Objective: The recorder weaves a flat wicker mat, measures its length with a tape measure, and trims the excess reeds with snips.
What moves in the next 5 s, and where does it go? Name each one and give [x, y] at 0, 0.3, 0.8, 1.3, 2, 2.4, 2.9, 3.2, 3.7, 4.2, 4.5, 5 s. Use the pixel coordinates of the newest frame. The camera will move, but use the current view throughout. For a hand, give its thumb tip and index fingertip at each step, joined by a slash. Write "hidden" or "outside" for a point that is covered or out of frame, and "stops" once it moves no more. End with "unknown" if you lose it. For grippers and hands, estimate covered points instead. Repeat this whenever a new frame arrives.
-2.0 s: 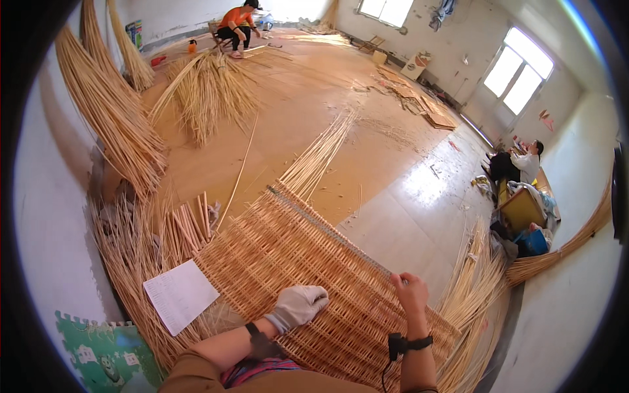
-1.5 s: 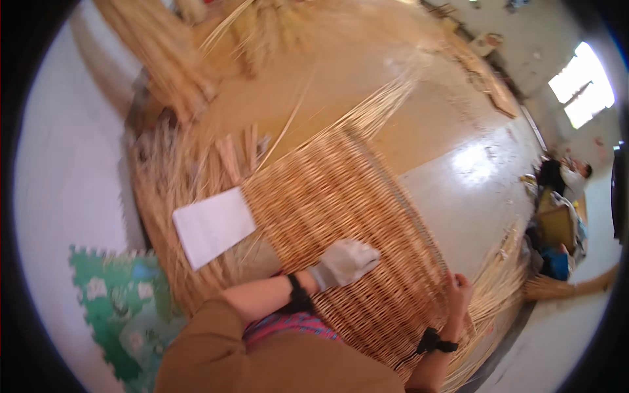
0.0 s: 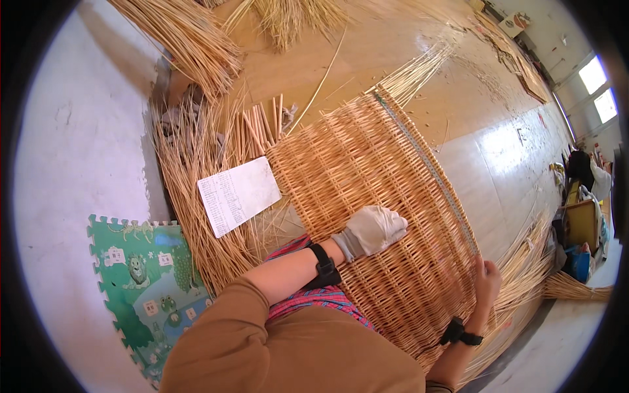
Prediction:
woven wicker mat: [374, 216] [373, 218] [385, 237] [381, 240] [381, 236] stops
tape measure: [437, 175] [441, 183] [448, 210] [453, 237] [457, 238] [453, 237] [455, 241] [455, 239] [450, 233] [448, 232] [449, 232] [452, 234]
left hand: [405, 233]/[400, 228] [405, 234]/[401, 229] [398, 230]/[403, 222] [375, 206]/[372, 201] [376, 201]/[371, 195] [372, 199]/[367, 195] [372, 198]/[367, 194] [370, 199]/[366, 195] stops
right hand: [480, 259]/[481, 266] [484, 273]/[483, 281] [496, 313]/[493, 315] [491, 314]/[491, 316] [490, 310]/[491, 307] stops

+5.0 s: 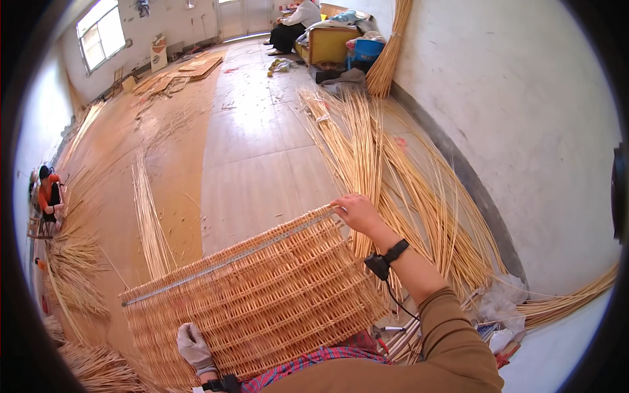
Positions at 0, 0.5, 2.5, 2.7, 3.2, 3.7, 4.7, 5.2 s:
tape measure: [231, 259] [232, 259] [245, 316] [250, 315] [240, 319] [263, 305] [264, 332] [276, 350]
left hand: [191, 325]/[189, 326] [191, 325]/[190, 325] [155, 359]/[150, 360] [150, 359]/[142, 360] [140, 348]/[135, 340] [143, 341]/[139, 335] [139, 346]/[132, 340] [158, 379]/[154, 373]
right hand: [336, 210]/[335, 205] [336, 210]/[335, 204] [373, 253]/[378, 251] [381, 257]/[386, 256] [378, 251]/[385, 247] [374, 250]/[381, 246] [407, 268]/[414, 265] [405, 278]/[410, 273]

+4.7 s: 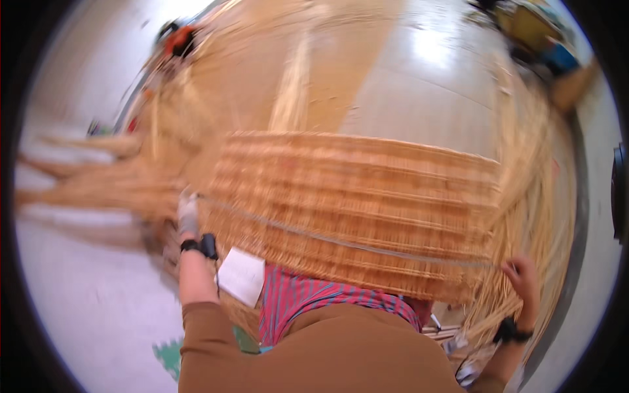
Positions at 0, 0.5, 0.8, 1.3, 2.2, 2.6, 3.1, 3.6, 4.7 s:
woven wicker mat: [349, 214] [349, 214] [349, 214] [349, 214] [366, 200] [364, 211] [363, 220] [375, 209] [363, 189]
tape measure: [344, 243] [340, 266] [349, 272] [357, 262] [382, 262] [415, 257] stops
left hand: [193, 196]/[190, 187] [190, 234]/[191, 227] [181, 234]/[180, 226] [193, 239]/[186, 241] [442, 168]/[460, 150] [458, 172]/[473, 150] [458, 160]/[465, 155] [461, 172]/[479, 154] [452, 260]/[479, 239]
right hand: [502, 268]/[507, 269] [493, 276]/[499, 274] [467, 266]/[469, 263] [468, 263]/[470, 261] [381, 270]/[389, 255] [449, 190]/[477, 179] [433, 193]/[464, 179] [462, 210]/[488, 195] [446, 275]/[476, 262]

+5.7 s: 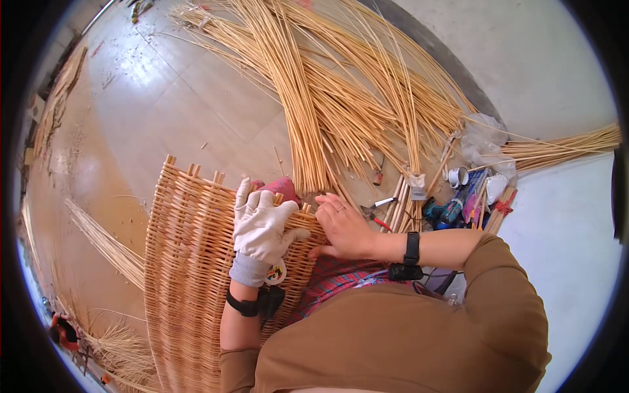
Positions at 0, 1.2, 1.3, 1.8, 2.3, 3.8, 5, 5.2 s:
woven wicker mat: [211, 265] [205, 304] [205, 304] [196, 298] [199, 291] [221, 245] [212, 272] [213, 274]
tape measure: [276, 273] [267, 338] [259, 347] [207, 287] [219, 270] [278, 302] stops
left hand: [308, 232]/[292, 208] [262, 353]/[257, 343] [251, 369]/[251, 363] outside [205, 383]/[202, 382] outside/[221, 388] outside outside/[251, 392]
right hand: [311, 257]/[320, 216] [268, 368]/[249, 355] [264, 368]/[246, 357] [247, 304]/[256, 300] [255, 288]/[263, 288] [337, 229]/[344, 213] [334, 215]/[335, 206] [335, 215]/[337, 205]

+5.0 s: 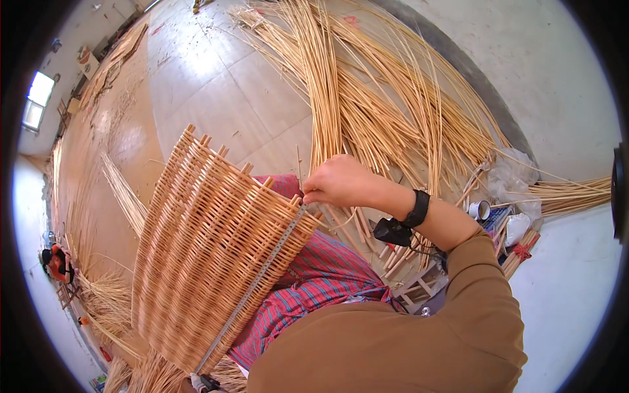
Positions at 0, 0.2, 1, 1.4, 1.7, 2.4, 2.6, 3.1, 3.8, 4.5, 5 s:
woven wicker mat: [211, 251] [212, 252] [211, 253] [213, 255] [220, 251] [235, 247] [228, 253] [245, 248] [230, 252] [251, 243] [228, 249]
tape measure: [254, 285] [254, 286] [258, 285] [258, 284] [261, 290] [199, 275] [195, 273] [216, 248] [186, 262] [195, 189] [184, 188]
left hand: [188, 370]/[201, 372] [190, 370]/[203, 370] [194, 368]/[203, 368] [200, 370]/[205, 365] [193, 374]/[196, 371] [173, 355]/[174, 349] [169, 354]/[170, 351] [170, 356]/[175, 357] [155, 357]/[157, 356] [146, 348]/[142, 343] [132, 332]/[125, 333]
right hand: [308, 203]/[314, 196] [309, 203]/[316, 196] [307, 204]/[315, 195] [309, 203]/[316, 194] [300, 199]/[305, 191] [271, 136]/[279, 133] [268, 132]/[275, 129] [245, 152]/[258, 143] [250, 135]/[260, 135] [205, 126]/[216, 121] [201, 131]/[212, 126]

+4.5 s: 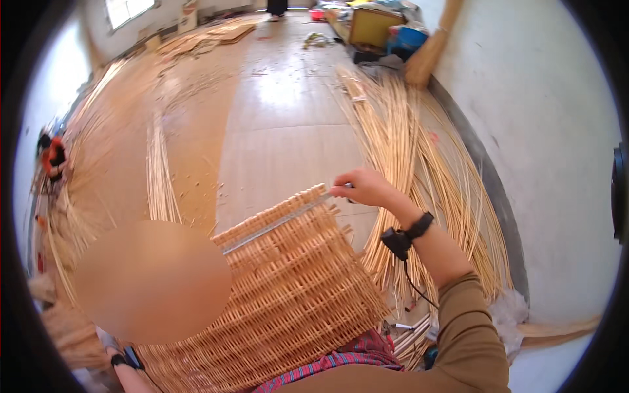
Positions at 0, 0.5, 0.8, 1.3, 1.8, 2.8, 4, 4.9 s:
woven wicker mat: [270, 295] [254, 292] [278, 293] [280, 298] [286, 284] [282, 290] [279, 291] [266, 298]
tape measure: [265, 229] [258, 223] [261, 234] [417, 279] hidden hidden hidden hidden
red-handled snips: [395, 336] [395, 336] [395, 336] [395, 336] [396, 333] [450, 296] [432, 296] [460, 281]
left hand: [100, 316]/[98, 308] [99, 298]/[89, 292] [127, 282]/[111, 261] [356, 340]/[373, 308] [370, 320]/[384, 294] [392, 322]/[404, 312] [401, 323]/[410, 314] [397, 358]/[404, 349]
right hand: [332, 192]/[337, 191] [325, 193]/[331, 192] [326, 198]/[330, 199] [415, 265]/[407, 270] [366, 339]/[369, 335] [424, 304]/[424, 300] [420, 299]/[420, 277] [444, 289]/[445, 274]

